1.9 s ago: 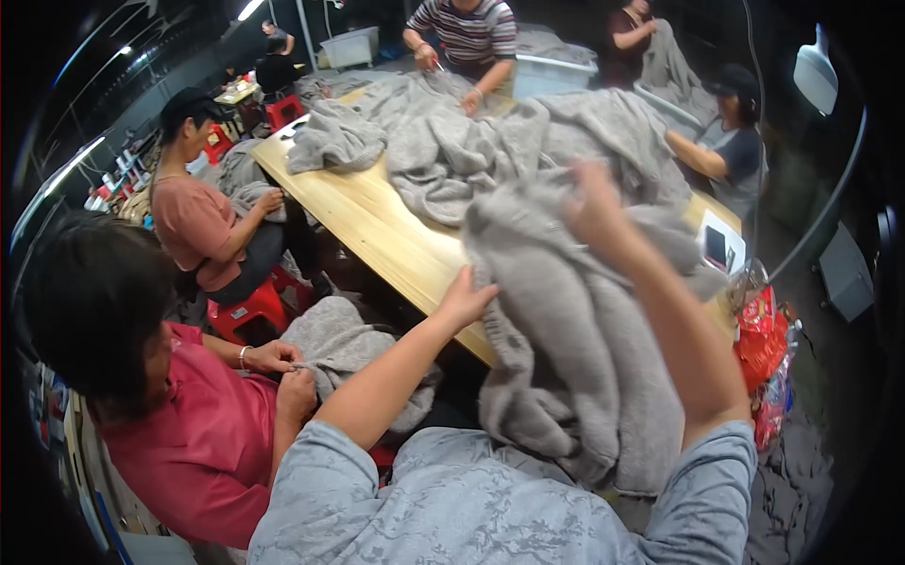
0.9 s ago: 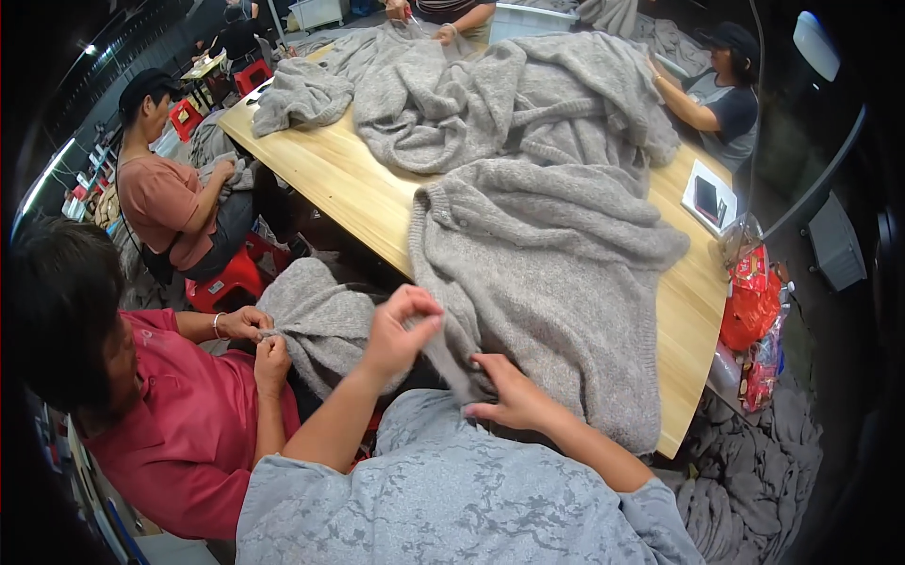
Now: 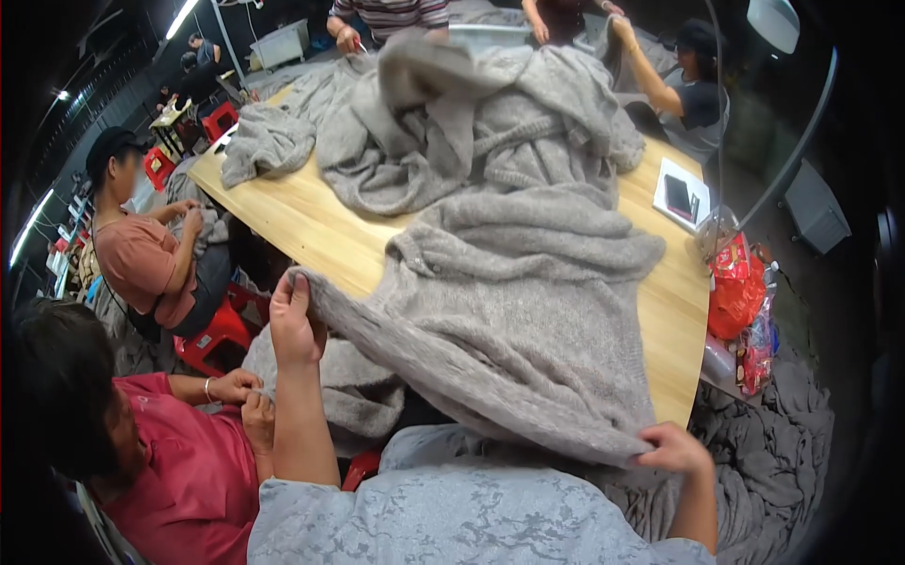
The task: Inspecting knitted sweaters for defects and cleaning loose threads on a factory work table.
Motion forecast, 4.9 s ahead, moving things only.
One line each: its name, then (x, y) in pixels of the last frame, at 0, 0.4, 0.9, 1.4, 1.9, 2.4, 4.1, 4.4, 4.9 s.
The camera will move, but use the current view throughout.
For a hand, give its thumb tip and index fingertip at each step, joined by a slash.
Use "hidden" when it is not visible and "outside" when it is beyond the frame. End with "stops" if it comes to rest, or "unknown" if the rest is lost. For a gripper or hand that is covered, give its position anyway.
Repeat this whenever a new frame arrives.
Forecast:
grey knitted sweater: (509, 318) (547, 325) (526, 316) (526, 317) (521, 304) (511, 308) (534, 315) (533, 309) (539, 323)
left hand: (305, 278)/(317, 274) (431, 315)/(425, 320) (435, 307)/(430, 314) (441, 311)/(436, 314) (458, 319)/(460, 325) (449, 305)/(437, 298) (458, 334)/(454, 334) (458, 323)/(457, 314) (462, 328)/(460, 319)
right hand: (637, 464)/(642, 453) (756, 296)/(754, 289) (603, 281)/(606, 267) (619, 275)/(620, 274) (471, 327)/(486, 330) (547, 284)/(551, 267) (468, 331)/(469, 321) (467, 302)/(460, 290) (466, 297)/(461, 296)

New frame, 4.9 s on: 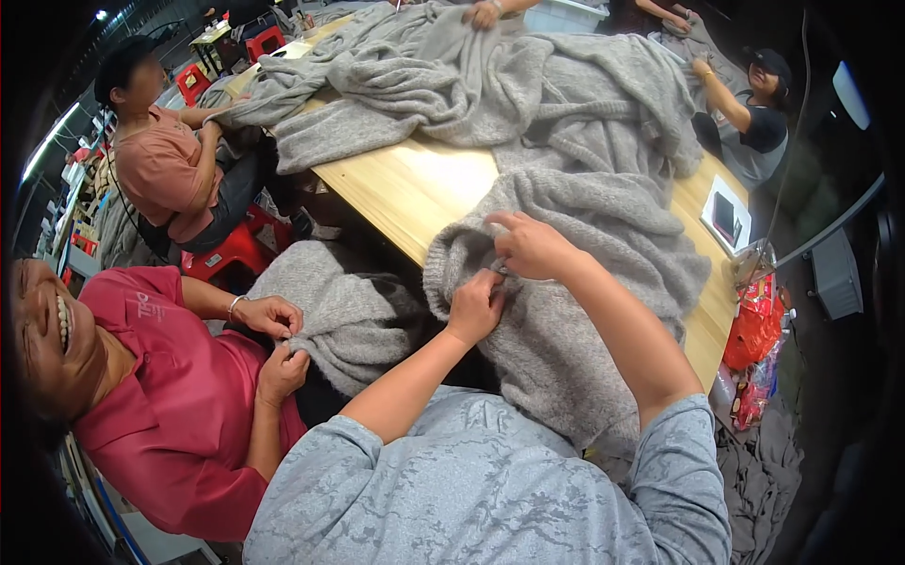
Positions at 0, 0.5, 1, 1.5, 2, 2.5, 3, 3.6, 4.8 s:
grey knitted sweater: (580, 304) (589, 275) (579, 274) (575, 275) (588, 275) (583, 283) (581, 285) (583, 276) (579, 282)
left hand: (500, 292)/(500, 281) (500, 293)/(500, 282) (499, 287)/(502, 270) (495, 288)/(502, 275) (498, 291)/(498, 284) (498, 288)/(499, 276) (500, 283)/(502, 285) (507, 286)/(502, 285) (499, 259)/(502, 268)
right hand: (512, 260)/(507, 258) (520, 277)/(516, 270) (506, 268)/(511, 276) (506, 283)/(506, 276) (510, 288)/(507, 277) (511, 279)/(513, 272) (514, 279)/(515, 267) (518, 275)/(512, 263) (505, 274)/(513, 266)

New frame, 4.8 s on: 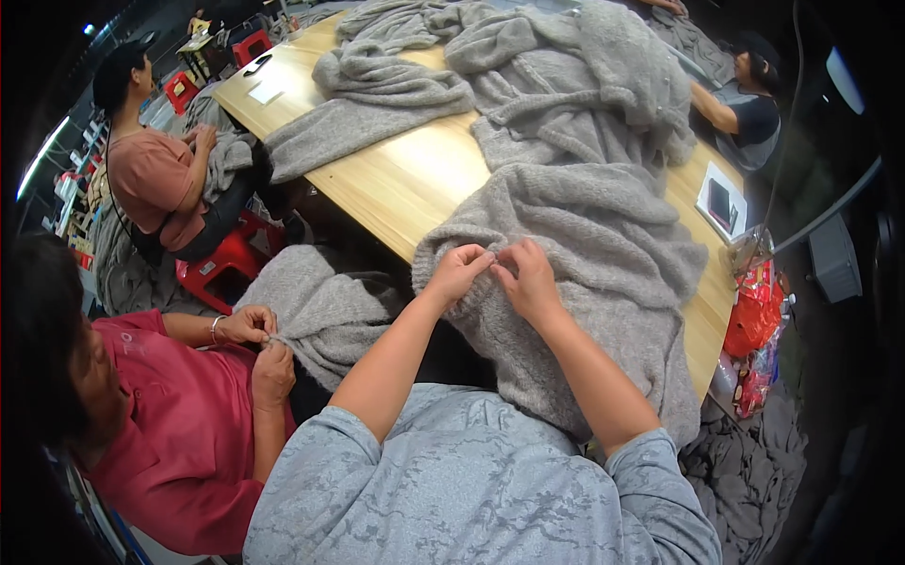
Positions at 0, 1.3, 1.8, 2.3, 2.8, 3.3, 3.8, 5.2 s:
left hand: (491, 255)/(494, 264) (475, 281)/(476, 249) (500, 295)/(497, 288) (501, 306)/(497, 299) (493, 307)/(500, 298) (500, 291)/(505, 278) stops
right hand: (497, 270)/(505, 262) (515, 309)/(517, 299) (513, 302)/(518, 294) (511, 308)/(515, 302) (509, 283)/(504, 277) (509, 276)/(509, 282) (515, 288)/(515, 281) (516, 289)/(514, 283)

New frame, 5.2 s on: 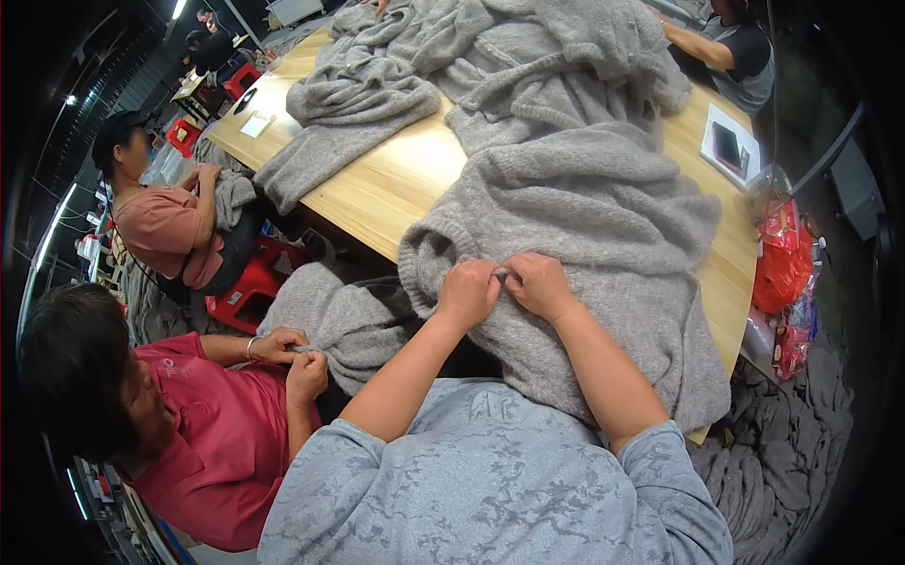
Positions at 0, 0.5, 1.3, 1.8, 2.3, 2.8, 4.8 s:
grey knitted sweater: (580, 261) (577, 258) (584, 246) (589, 247) (587, 254) (574, 241) (566, 271)
left hand: (494, 279)/(496, 270) (495, 283)/(492, 281) (534, 272)/(529, 262) (544, 270)/(538, 275) (523, 281)/(525, 270) (521, 274)/(523, 263) (530, 278)/(530, 263)
right hand: (512, 275)/(509, 269) (509, 281)/(508, 276) (549, 267)/(551, 262) (548, 277)/(547, 270) (531, 257)/(528, 250) (528, 257)/(532, 260) (583, 279)/(585, 271)

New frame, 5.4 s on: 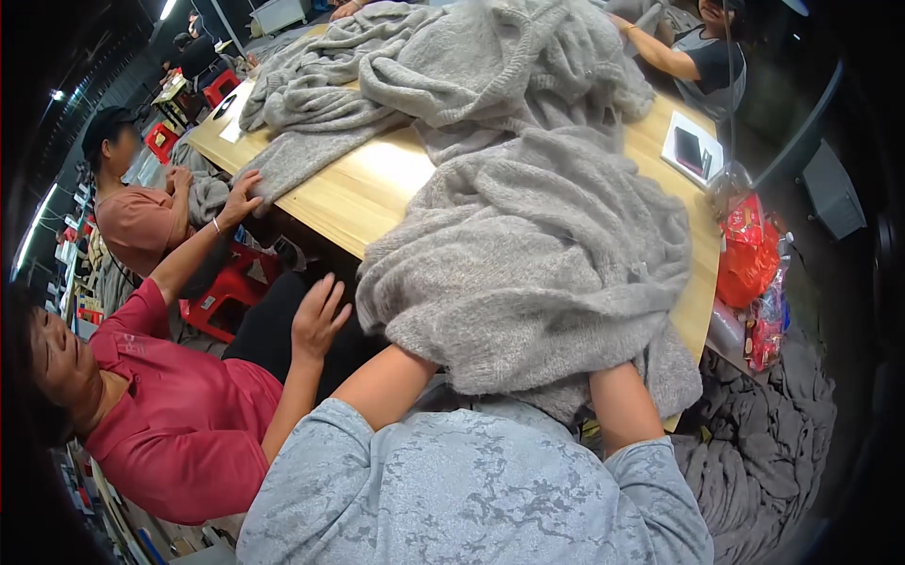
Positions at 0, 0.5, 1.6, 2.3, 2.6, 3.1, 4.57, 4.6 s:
grey knitted sweater: hidden hidden (553, 278) (553, 278) (553, 278) (535, 260) stops
left hand: (502, 275)/(510, 260) (511, 275)/(517, 263) (500, 276)/(501, 271) (507, 279)/(510, 270) (522, 278)/(520, 274) (507, 260)/(508, 267) (509, 276)/(512, 268) (510, 275)/(513, 267)
right hand: (542, 285)/(548, 258) (582, 365)/(562, 309) unknown

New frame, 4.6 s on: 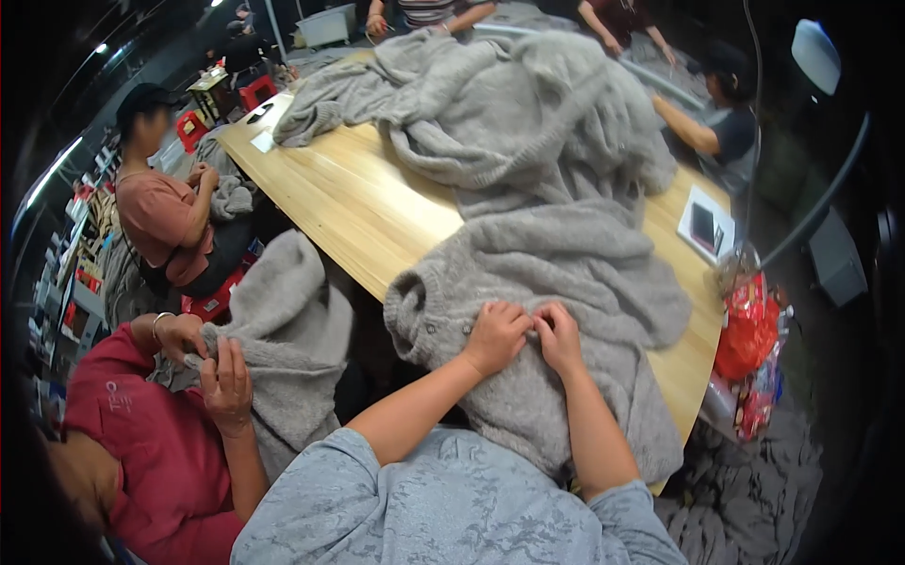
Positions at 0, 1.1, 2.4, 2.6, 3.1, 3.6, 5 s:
grey knitted sweater: (544, 318) (550, 319) (537, 332) (538, 329) (541, 324) (519, 382) hidden
left hand: (522, 336)/(527, 328) (525, 334)/(532, 325) (524, 340)/(519, 335) (519, 332)/(515, 327) (437, 339)/(429, 306) (429, 330)/(438, 329) (459, 317)/(460, 314)
right hand: (536, 318)/(536, 317) (542, 335)/(540, 329) (536, 339)/(535, 338) (542, 333)/(545, 329) (550, 352)/(561, 327) (393, 453)/(373, 431) (521, 358)/(519, 354)

